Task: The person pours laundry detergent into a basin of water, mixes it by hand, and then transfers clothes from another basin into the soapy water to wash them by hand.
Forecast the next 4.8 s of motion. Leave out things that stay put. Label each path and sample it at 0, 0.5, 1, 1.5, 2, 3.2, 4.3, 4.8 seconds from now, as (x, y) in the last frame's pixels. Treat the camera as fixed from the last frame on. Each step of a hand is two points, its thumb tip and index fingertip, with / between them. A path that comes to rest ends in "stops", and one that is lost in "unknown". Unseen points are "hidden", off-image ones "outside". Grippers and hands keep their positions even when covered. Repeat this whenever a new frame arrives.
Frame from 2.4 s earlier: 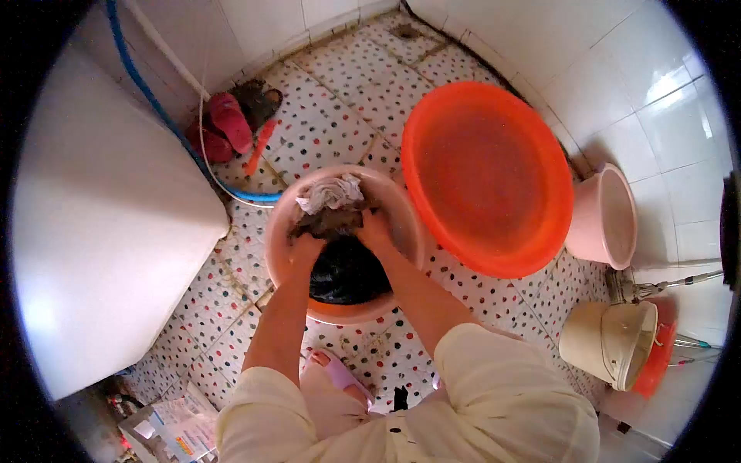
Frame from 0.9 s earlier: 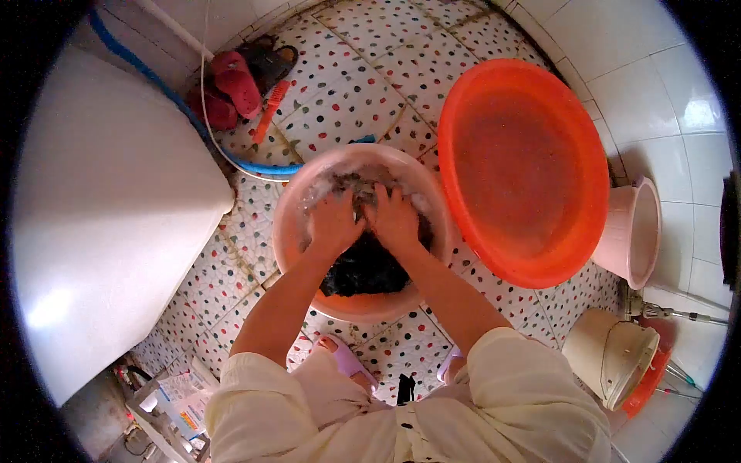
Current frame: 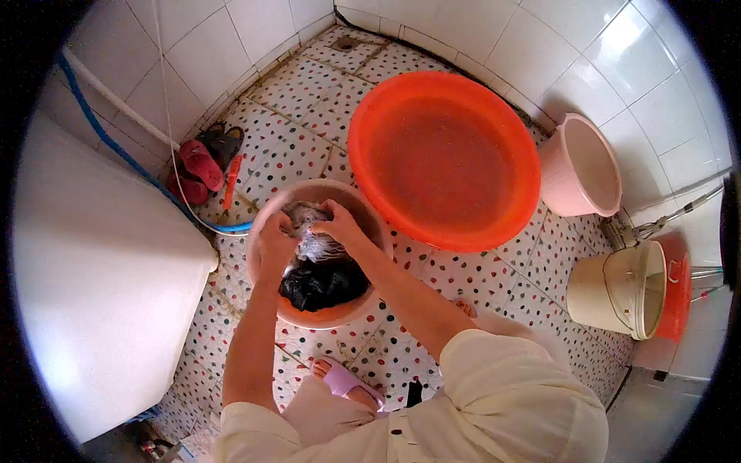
black garment: (324, 284) (300, 284) (330, 286) stops
white cloth: (313, 240) (284, 251) (272, 248) (278, 253) (273, 258) (275, 243) (276, 263) (274, 251)
beige patterned garment: (303, 214) (323, 223) (313, 226) (308, 218) (309, 221) (315, 217) (303, 231) (312, 223)
dark brown garment: hidden hidden hidden hidden hidden (316, 243) (348, 243) (331, 237)
left hand: (297, 240)/(291, 230) (362, 284)/(368, 275) (321, 257)/(304, 242) (315, 250)/(305, 246) (294, 243)/(288, 235) (275, 231)/(279, 240) (295, 241)/(276, 242) (294, 240)/(289, 240)
right hand: (313, 223)/(318, 209) (319, 246)/(331, 215) (324, 242)/(324, 216) (322, 229)/(319, 205) (315, 229)/(317, 206) (317, 223)/(325, 200) (314, 250)/(320, 212) (310, 231)/(321, 210)

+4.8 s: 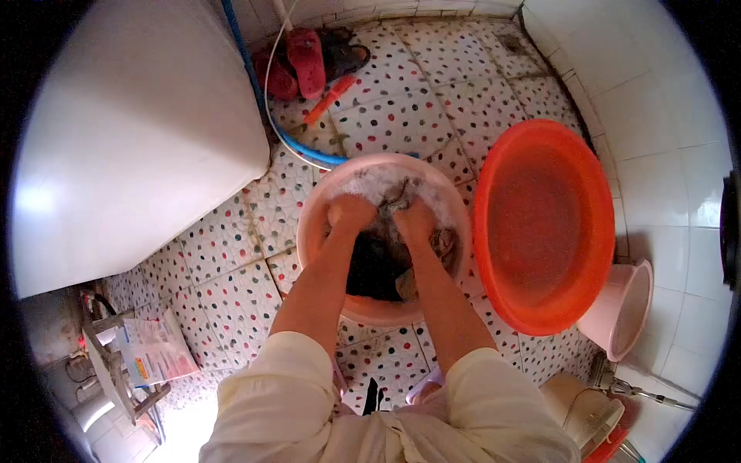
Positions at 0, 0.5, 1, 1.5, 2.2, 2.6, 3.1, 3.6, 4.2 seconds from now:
black garment: (370, 267) (370, 267) (370, 267) (337, 243) (362, 272) (368, 267) (364, 247) (378, 236) (332, 232)
white cloth: (347, 216) (362, 208) (370, 215) (371, 202) stops
beige patterned garment: (395, 203) (395, 206) (381, 298) (385, 274) (390, 249) (422, 253) (390, 269) (377, 280) (380, 248)
dark brown garment: (435, 248) (435, 248) (435, 248) (418, 225) (410, 350) (410, 350) (410, 350) (429, 271) (403, 282)
left hand: (366, 208)/(358, 202) (356, 184)/(357, 168) (379, 243)/(382, 227) (364, 274)/(370, 249) (360, 235)/(341, 212) (370, 242)/(362, 219) (375, 251)/(370, 221) (359, 272)/(364, 237) (358, 271)/(359, 253)
right hand: (390, 211)/(411, 195) (396, 225)/(414, 183) (405, 303)/(388, 276) (410, 267)/(390, 238) (422, 231)/(415, 213) (460, 247)/(470, 206) (391, 255)/(413, 229) (396, 257)/(416, 230) (391, 234)/(402, 213)

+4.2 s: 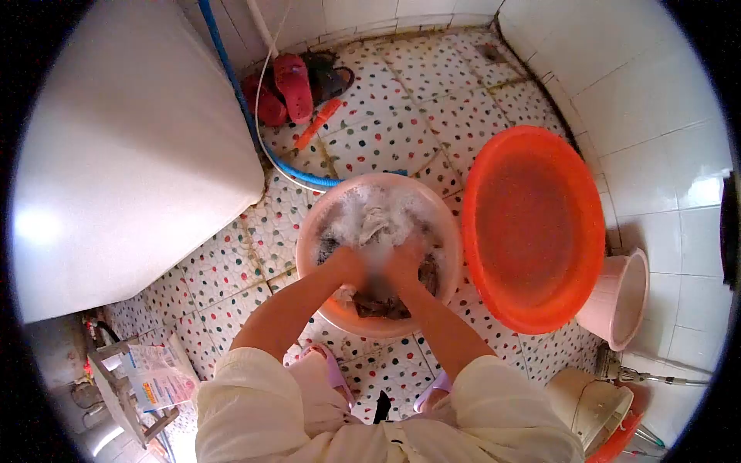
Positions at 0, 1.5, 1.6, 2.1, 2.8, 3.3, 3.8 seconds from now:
black garment: (329, 251) (327, 269) stops
beige patterned garment: (376, 264) (404, 264) (398, 276) (396, 270) (393, 260) (378, 281) (394, 272)
dark brown garment: (399, 294) (387, 320) stops
left hand: (357, 287)/(356, 269) (387, 284)/(379, 274) (388, 294)/(382, 281) (390, 301)/(398, 288) (387, 251)/(376, 243) (373, 249)/(393, 248) (386, 260)/(397, 255)
right hand: (386, 249)/(394, 229) (406, 258)/(411, 241) (410, 264)/(414, 248) (398, 306)/(408, 286) (437, 247)/(438, 233) (381, 270)/(378, 266) (396, 248)/(398, 240)

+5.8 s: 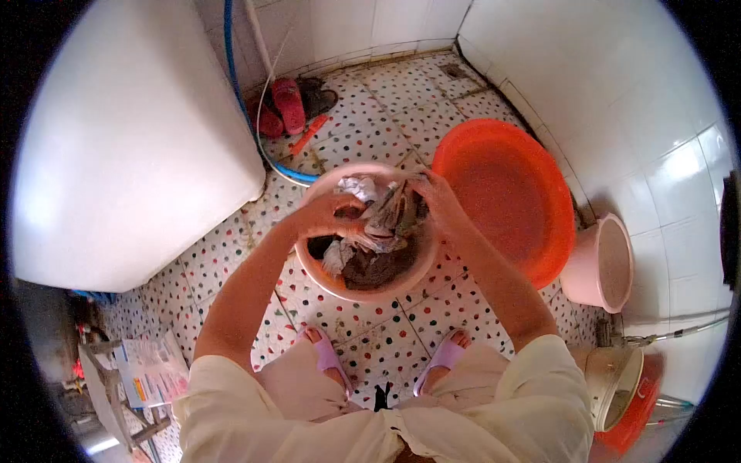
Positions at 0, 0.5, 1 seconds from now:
beige patterned garment: (387, 218) (365, 224) (375, 213)
left hand: (357, 223)/(359, 212) (375, 192)/(377, 178) (395, 235)/(389, 203)
right hand: (411, 181)/(403, 178) (379, 194)/(384, 175) (349, 214)/(359, 193)

